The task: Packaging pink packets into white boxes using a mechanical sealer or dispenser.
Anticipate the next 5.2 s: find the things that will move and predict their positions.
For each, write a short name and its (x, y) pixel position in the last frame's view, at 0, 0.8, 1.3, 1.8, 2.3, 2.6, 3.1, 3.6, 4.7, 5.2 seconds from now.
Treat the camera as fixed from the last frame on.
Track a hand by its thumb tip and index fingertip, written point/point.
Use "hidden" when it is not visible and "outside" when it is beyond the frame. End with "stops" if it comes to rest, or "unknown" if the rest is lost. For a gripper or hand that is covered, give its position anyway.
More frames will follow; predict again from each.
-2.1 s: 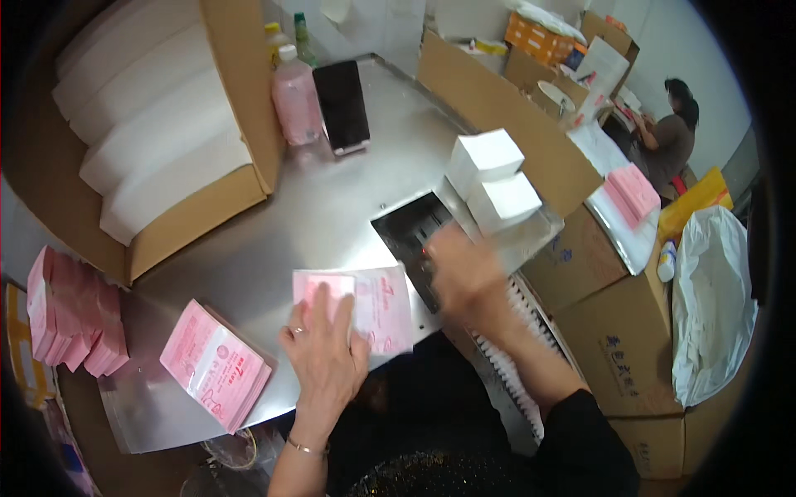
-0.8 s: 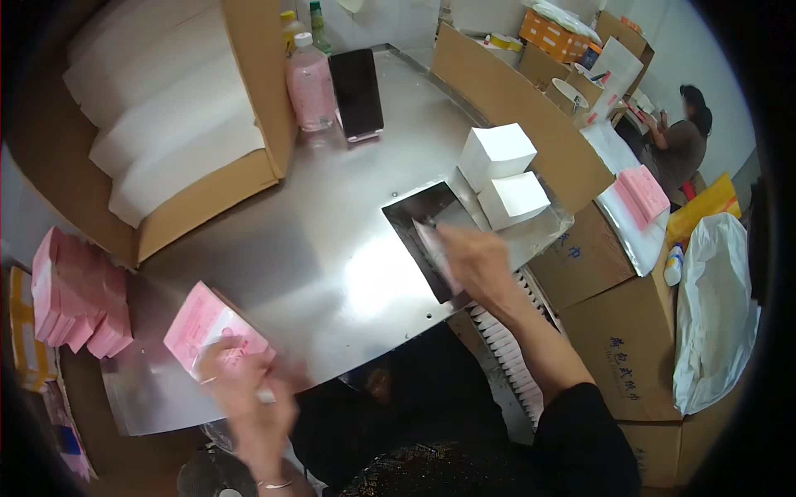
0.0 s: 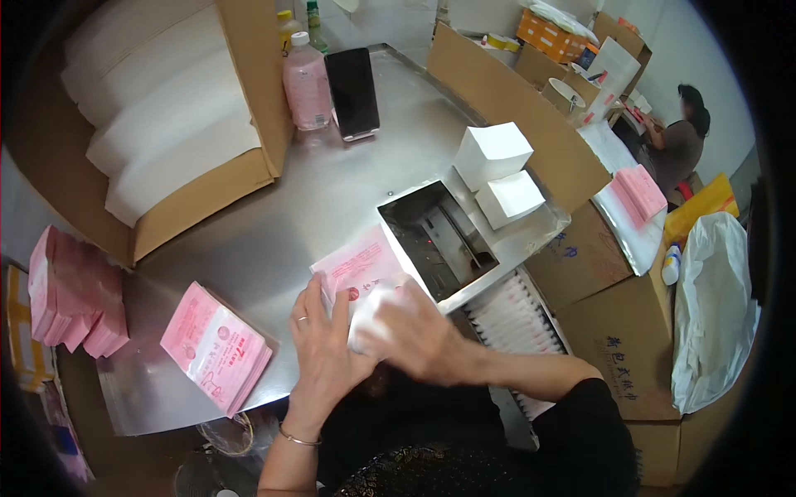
pink plastic tissue wrapper: (363, 281) (363, 286) (368, 276) (429, 248) (459, 246) hidden hidden hidden hidden hidden
pink plastic tissue wrapper: hidden hidden hidden hidden (312, 297) (360, 298) (361, 260) (375, 278) (460, 249) (460, 249)
pink plastic tissue wrapper: hidden hidden hidden hidden hidden hidden hidden hidden (214, 344) (380, 301)
small bunch of white tissues: (372, 313) (355, 296) hidden hidden hidden hidden hidden hidden hidden hidden
small bunch of white tissues: hidden (511, 188) (371, 321) hidden hidden hidden hidden hidden hidden hidden
left hand: (373, 340)/(356, 293) (390, 314)/(356, 283) (372, 328)/(356, 285) (305, 374)/(306, 358) (296, 341)/(300, 328) (345, 328)/(355, 303) (389, 323)/(368, 271) (382, 307)/(352, 278) (216, 382)/(207, 367) (367, 339)/(375, 309)
right hand: (387, 336)/(371, 317) (501, 206)/(504, 205) (387, 344)/(370, 326) (443, 249)/(445, 246) (500, 202)/(502, 203) (506, 202)/(504, 195) (367, 297)/(356, 273) (496, 210)/(500, 210) (471, 226)/(477, 213) (495, 229)/(491, 204)

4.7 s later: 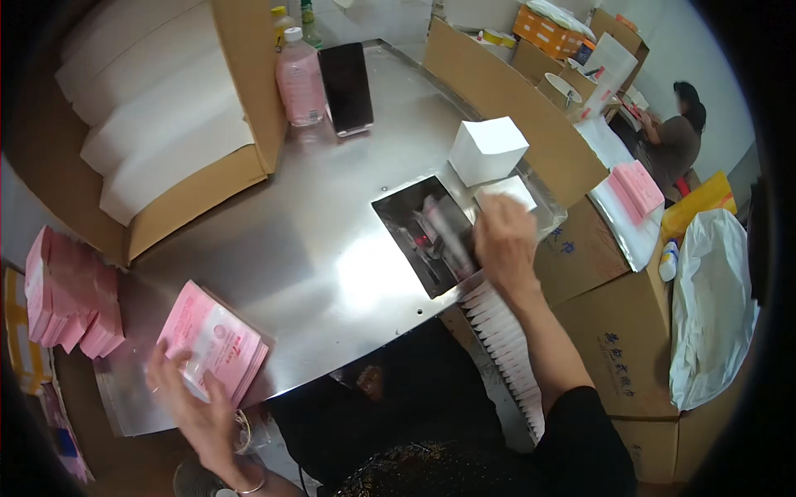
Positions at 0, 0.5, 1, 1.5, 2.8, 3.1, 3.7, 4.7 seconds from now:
pink plastic tissue wrapper: (211, 340) (379, 297) (351, 297) (378, 283) (453, 239) (453, 239) hidden hidden
pink plastic tissue wrapper: hidden hidden hidden hidden (218, 318) (220, 314) (340, 298) (359, 280)
small bunch of white tissues: hidden (495, 197) (332, 277) hidden hidden hidden hidden hidden
small bunch of white tissues: hidden hidden hidden hidden (550, 140) (484, 127) (490, 134) (345, 282)
left hand: (214, 378)/(204, 363) (366, 336)/(373, 305) (365, 322)/(347, 279) (384, 310)/(364, 285) (213, 339)/(202, 323) (218, 335)/(215, 329) (342, 321)/(346, 310) (382, 311)/(349, 277)
right hand: (471, 222)/(477, 209) (495, 225)/(491, 199) (411, 292)/(400, 274) (504, 212)/(503, 199) (528, 156)/(531, 145) (482, 138)/(489, 136) (483, 151)/(487, 147) (477, 154)/(482, 145)

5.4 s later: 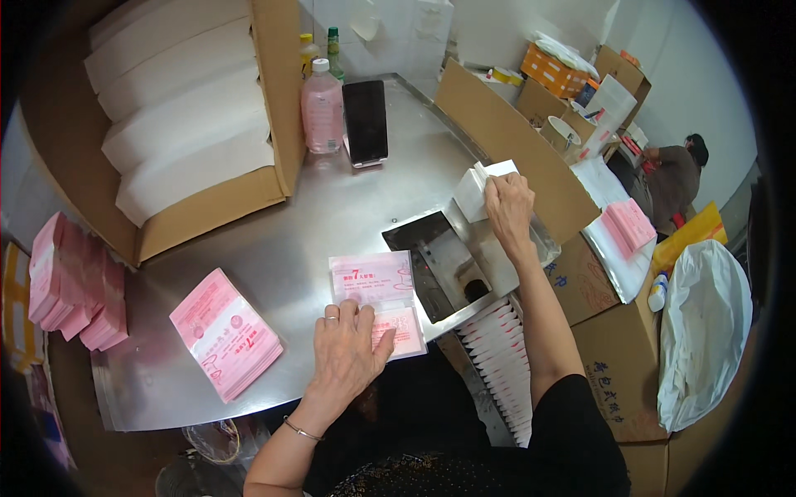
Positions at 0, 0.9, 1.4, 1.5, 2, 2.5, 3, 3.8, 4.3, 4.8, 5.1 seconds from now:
tall stack of white tissues: (474, 195) (474, 195) (479, 211) (491, 225) stops
pink plastic tissue wrapper: (377, 304) (418, 259) (455, 270) (455, 270) hidden hidden hidden hidden hidden hidden hidden
pink plastic tissue wrapper: hidden (224, 330) (224, 330) (224, 327) (341, 317) (362, 300) (371, 306) (381, 309) (372, 269) (450, 266) (450, 266)
pink plastic tissue wrapper: hidden hidden hidden hidden hidden hidden hidden hidden (221, 329) (221, 329) (231, 315)
small bunch of white tissues: hidden hidden hidden hidden (500, 207) (368, 328) (355, 309) hidden hidden hidden hidden
left hand: (389, 334)/(369, 315) (364, 383)/(374, 353) (222, 351)/(218, 337) (219, 347)/(220, 335) (336, 331)/(335, 325) (374, 352)/(351, 301) (389, 333)/(366, 296) (387, 332)/(372, 316) (375, 336)/(369, 289) (229, 362)/(218, 341) (244, 351)/(246, 340)
right hand: (489, 185)/(487, 181) (425, 275)/(427, 276) (472, 223)/(487, 192) (483, 233)/(498, 202) (493, 226)/(496, 221) (381, 341)/(373, 324) (488, 229)/(497, 227) (503, 226)/(504, 216) (375, 281)/(370, 265) (492, 229)/(499, 219) (496, 222)/(500, 224)

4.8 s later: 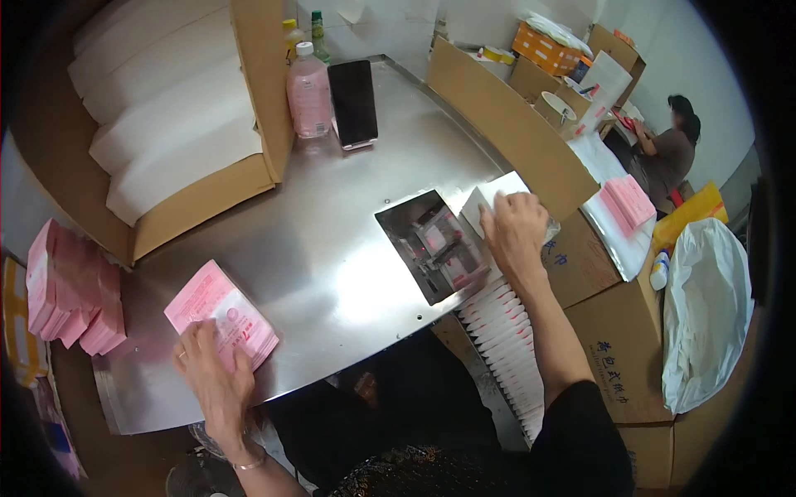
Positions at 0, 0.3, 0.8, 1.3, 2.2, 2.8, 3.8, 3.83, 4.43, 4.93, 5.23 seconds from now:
pink plastic tissue wrapper: (221, 317) (230, 306) (379, 301) (389, 305) (378, 285) (388, 293) (432, 250) (432, 250) hidden hidden hidden
pink plastic tissue wrapper: hidden hidden hidden hidden hidden hidden (223, 319) (223, 319) (379, 303) (370, 296) (373, 287)
small bunch of white tissues: hidden (500, 188) (502, 192) (500, 184) (356, 294) hidden hidden hidden hidden hidden hidden
small bunch of white tissues: hidden hidden hidden hidden hidden hidden hidden hidden (436, 229) (346, 282) hidden
left hand: (230, 354)/(218, 334) (245, 342)/(246, 331) (388, 323)/(383, 315) (394, 322)/(390, 314) (391, 320)/(367, 286) (404, 320)/(381, 298) (268, 372)/(257, 357) (250, 370)/(238, 353) (374, 344)/(377, 312) (363, 327)/(359, 291) (386, 321)/(366, 292)
right hand: (490, 209)/(498, 198) (494, 202)/(499, 204) (501, 209)/(502, 196) (500, 202)/(498, 192) (487, 209)/(498, 202) (502, 201)/(502, 198) (446, 243)/(447, 230) (458, 232)/(461, 220) (460, 258)/(451, 233) (432, 264)/(431, 250) (490, 214)/(493, 207)

